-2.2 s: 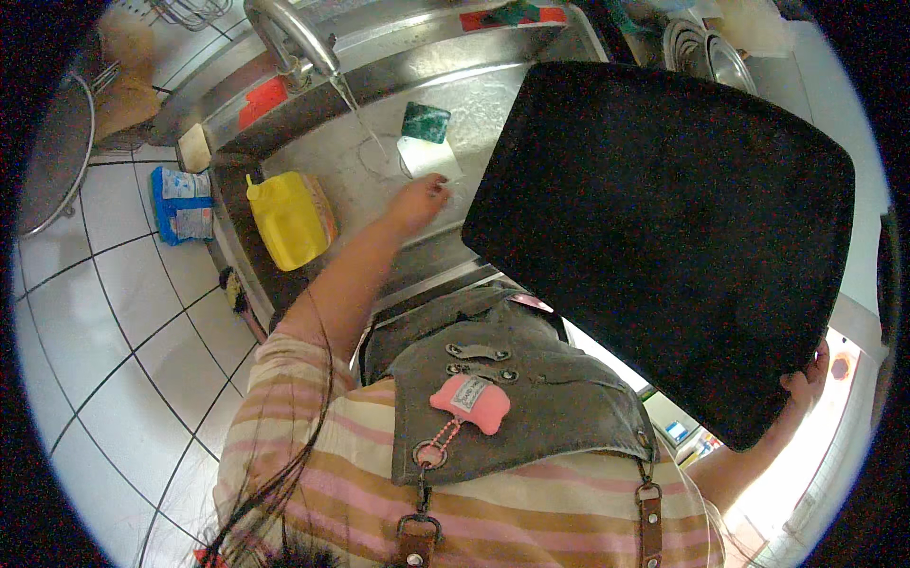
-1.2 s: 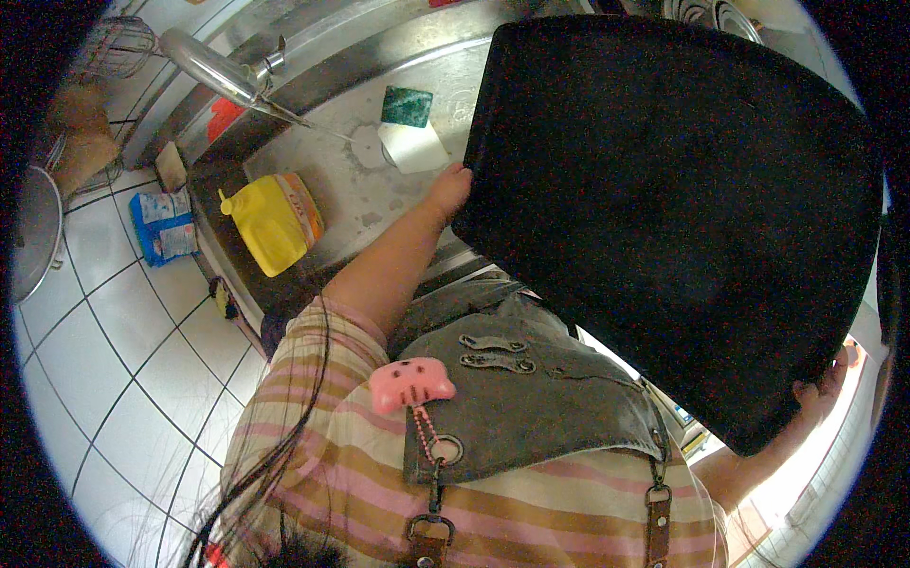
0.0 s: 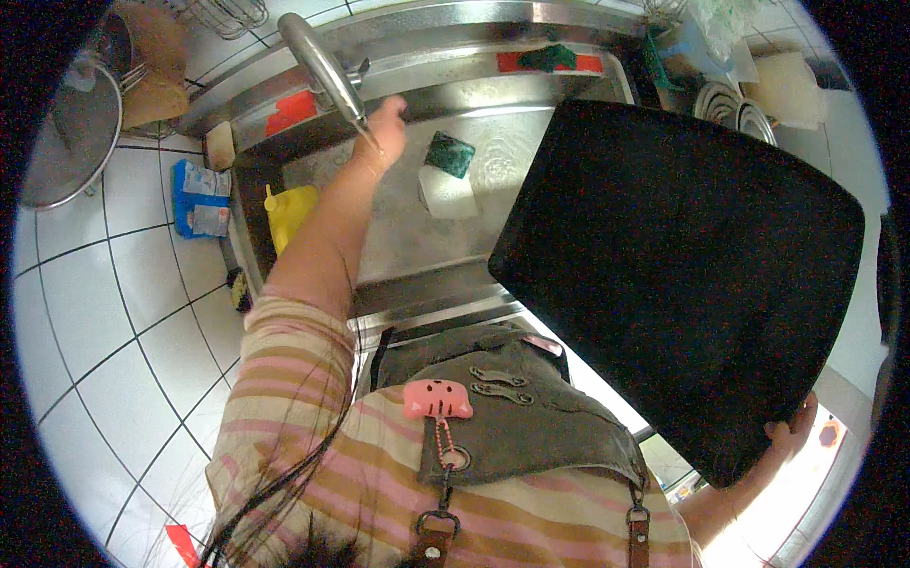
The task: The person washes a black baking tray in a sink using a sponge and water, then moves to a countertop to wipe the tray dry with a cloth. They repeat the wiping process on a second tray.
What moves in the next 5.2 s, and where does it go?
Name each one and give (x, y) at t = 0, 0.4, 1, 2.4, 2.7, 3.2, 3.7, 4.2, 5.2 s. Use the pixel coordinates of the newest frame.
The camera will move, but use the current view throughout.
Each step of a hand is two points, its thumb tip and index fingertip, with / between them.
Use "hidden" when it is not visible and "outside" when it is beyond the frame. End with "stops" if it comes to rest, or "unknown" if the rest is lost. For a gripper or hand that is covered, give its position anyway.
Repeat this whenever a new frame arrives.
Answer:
black baking tray: (685, 270) (690, 273) (677, 261) (666, 205) (696, 202) (688, 135) (659, 111) (739, 186) (680, 372)
metal faucet handle: (358, 71) (352, 74) (327, 79) (312, 81) (312, 81) (312, 81) (312, 81) hidden hidden
left hand: (396, 120)/(398, 110) (353, 92)/(372, 71) (322, 96)/(353, 73) (449, 136)/(484, 139) (456, 123)/(494, 120) (488, 146)/(499, 133) (483, 164)/(479, 144) (427, 139)/(403, 117) outside
right hand: (774, 417)/(802, 387) (774, 426)/(800, 389) (784, 396)/(804, 357) (750, 385)/(779, 378) (762, 378)/(800, 371) (802, 276)/(835, 263) (800, 233)/(829, 210) (801, 350)/(823, 335) (671, 441)/(681, 436)

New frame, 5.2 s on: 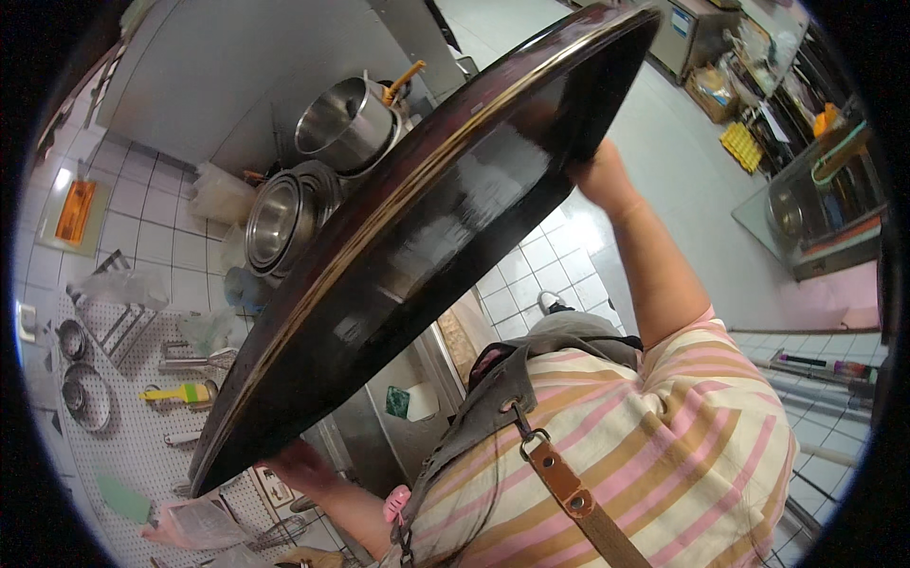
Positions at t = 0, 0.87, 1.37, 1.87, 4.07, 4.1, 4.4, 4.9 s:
black baking tray: (427, 256) (571, 99) (684, 103) (679, 91) outside outside outside outside
left hand: (249, 458)/(251, 421) (380, 142)/(405, 146) outside (560, 25)/(569, 27) outside outside outside outside
right hand: (563, 156)/(554, 143) (753, 149)/(754, 133) (811, 191)/(812, 183) (831, 223)/(832, 220) outside outside outside outside

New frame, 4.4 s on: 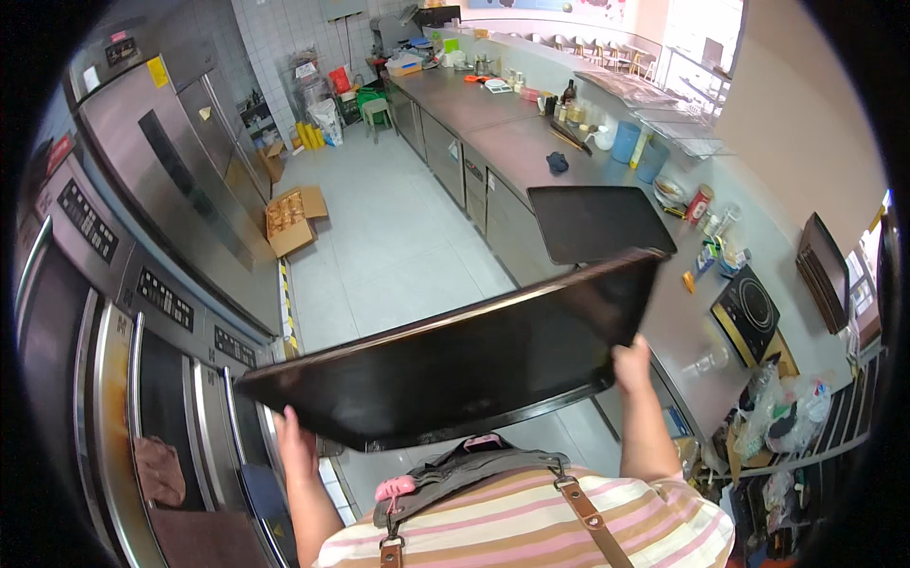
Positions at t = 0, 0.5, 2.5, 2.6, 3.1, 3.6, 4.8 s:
black baking tray: (469, 362) (368, 257) (490, 142) (492, 140) (503, 134) (498, 138) (494, 138)
dark wiping cloth: (557, 162) (557, 162) (557, 162) (557, 162) (557, 162) (557, 162) (557, 136)
left hand: (288, 407)/(287, 392) (249, 316)/(244, 317) (443, 111)/(448, 112) (447, 107)/(449, 112) (456, 113)/(456, 116) (454, 114)/(454, 116) (416, 134)/(414, 136)
right hand: (617, 350)/(614, 331) (463, 234)/(454, 228) (532, 177)/(532, 181) (532, 169)/(532, 173) (532, 154)/(539, 159) (520, 158)/(531, 166) (559, 138)/(565, 142)

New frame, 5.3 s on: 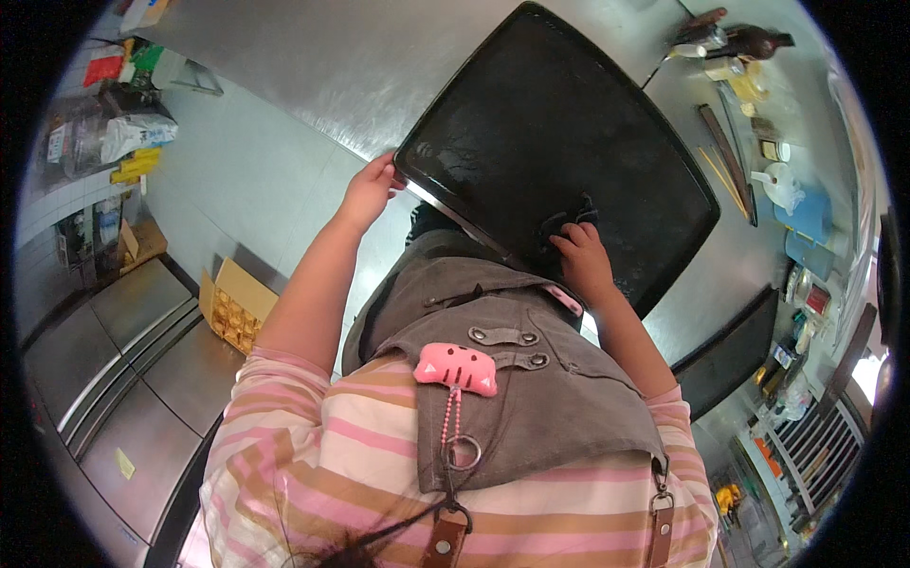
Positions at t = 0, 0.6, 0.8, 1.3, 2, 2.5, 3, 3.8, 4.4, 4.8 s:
dark wiping cloth: (572, 222) (462, 147) (448, 124) (482, 90) (418, 156) (478, 197) (483, 105) (429, 154) (427, 167) (498, 214)
left hand: (392, 167)/(400, 158) (412, 171)/(416, 171) (412, 167)/(414, 165) (408, 163)/(412, 161) (402, 158)/(408, 160) (400, 156)/(404, 159) (402, 156)/(407, 157) (416, 156)/(417, 160) (413, 152)/(410, 153) (409, 149)/(408, 155)
right hand: (571, 254)/(557, 237) (453, 186)/(453, 180) (459, 127)/(458, 121) (484, 111)/(496, 86) (429, 184)/(420, 172) (498, 212)/(492, 204) (470, 118)/(482, 97) (432, 164)/(435, 149) (437, 186)/(437, 182) (509, 232)/(499, 224)

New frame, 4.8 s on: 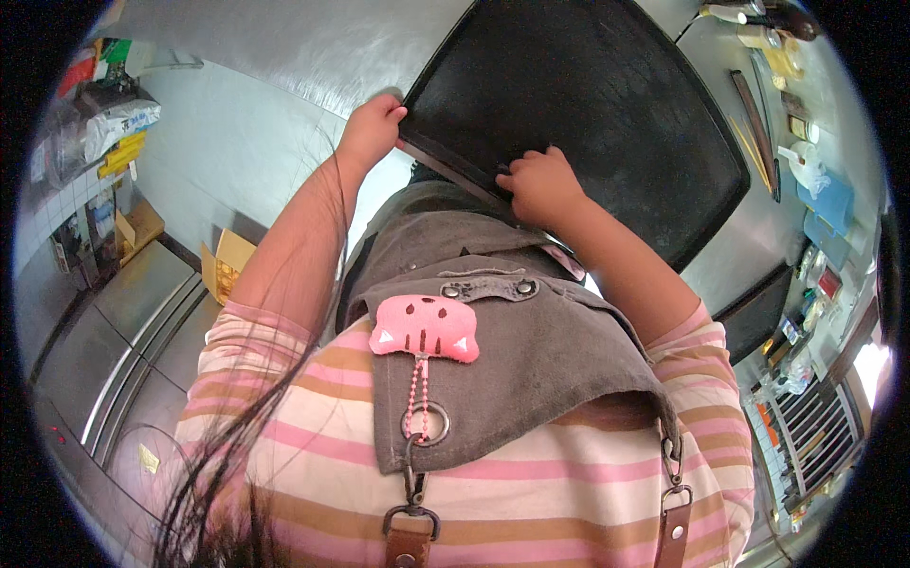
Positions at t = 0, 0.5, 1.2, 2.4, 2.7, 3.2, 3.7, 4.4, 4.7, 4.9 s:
black baking tray: (576, 114) (580, 124) (578, 132) (584, 129) (589, 127) (593, 126) (595, 128) (591, 101) (590, 86) (593, 82)
dark wiping cloth: (508, 176) (589, 240) (648, 273) (649, 319) (655, 315) (666, 314) (668, 302) (692, 135) (676, 99) (640, 49)
left hand: (403, 109)/(402, 115) (391, 105)/(390, 109) (382, 104)/(377, 105) (402, 144)/(414, 133) (407, 140)/(417, 134) (406, 144)/(416, 135) (393, 113)/(385, 110) (450, 56)/(447, 34) (460, 59)/(461, 40) (460, 62)/(462, 42)
right hand: (519, 196)/(508, 186) (599, 253)/(584, 243) (657, 283)/(654, 277) (660, 329)/(666, 309) (667, 326)/(673, 305) (678, 323)/(683, 301) (684, 310)/(685, 286) (675, 135)/(698, 142) (654, 100)/(673, 94) (612, 49)/(631, 39)

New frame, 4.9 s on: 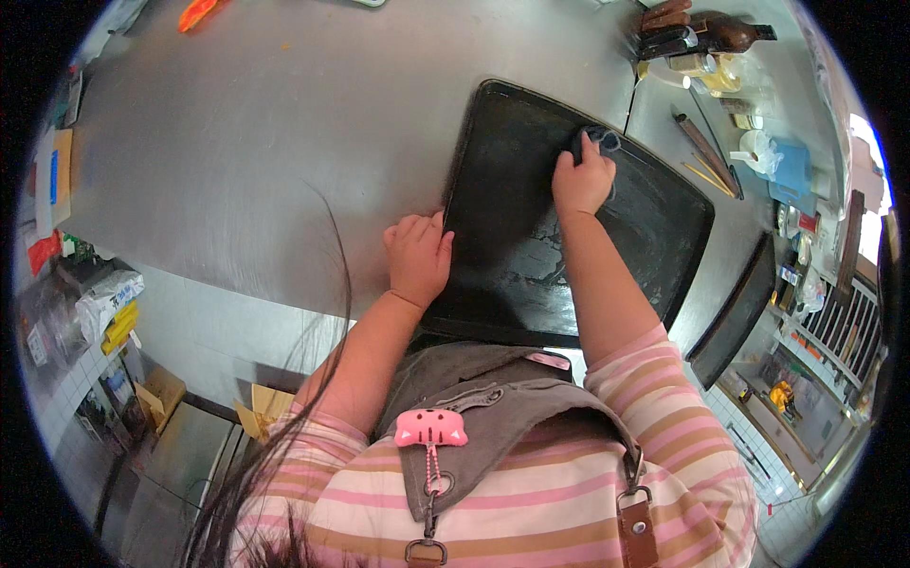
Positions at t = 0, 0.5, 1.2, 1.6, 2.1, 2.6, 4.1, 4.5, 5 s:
black baking tray: (569, 216) (567, 219) (571, 224) (567, 224) (558, 223) (549, 222) (560, 226) stops
dark wiping cloth: (594, 143) (528, 114) (468, 216) (504, 216) (550, 120) (692, 193) (563, 216) (539, 210) (661, 190)
left hand: (449, 236)/(442, 214) (448, 237)/(443, 214) (440, 232)/(437, 207) (435, 233)/(432, 208) (414, 228)/(410, 207) (405, 226)/(401, 210) (408, 222)/(403, 203) stops
right hand: (570, 154)/(584, 135) (499, 134)/(505, 108) (480, 249)/(468, 241) (508, 240)/(500, 225) (538, 134)/(541, 120) (677, 196)/(679, 187) (583, 233)/(585, 204) (526, 234)/(530, 220) (656, 197)/(660, 192)

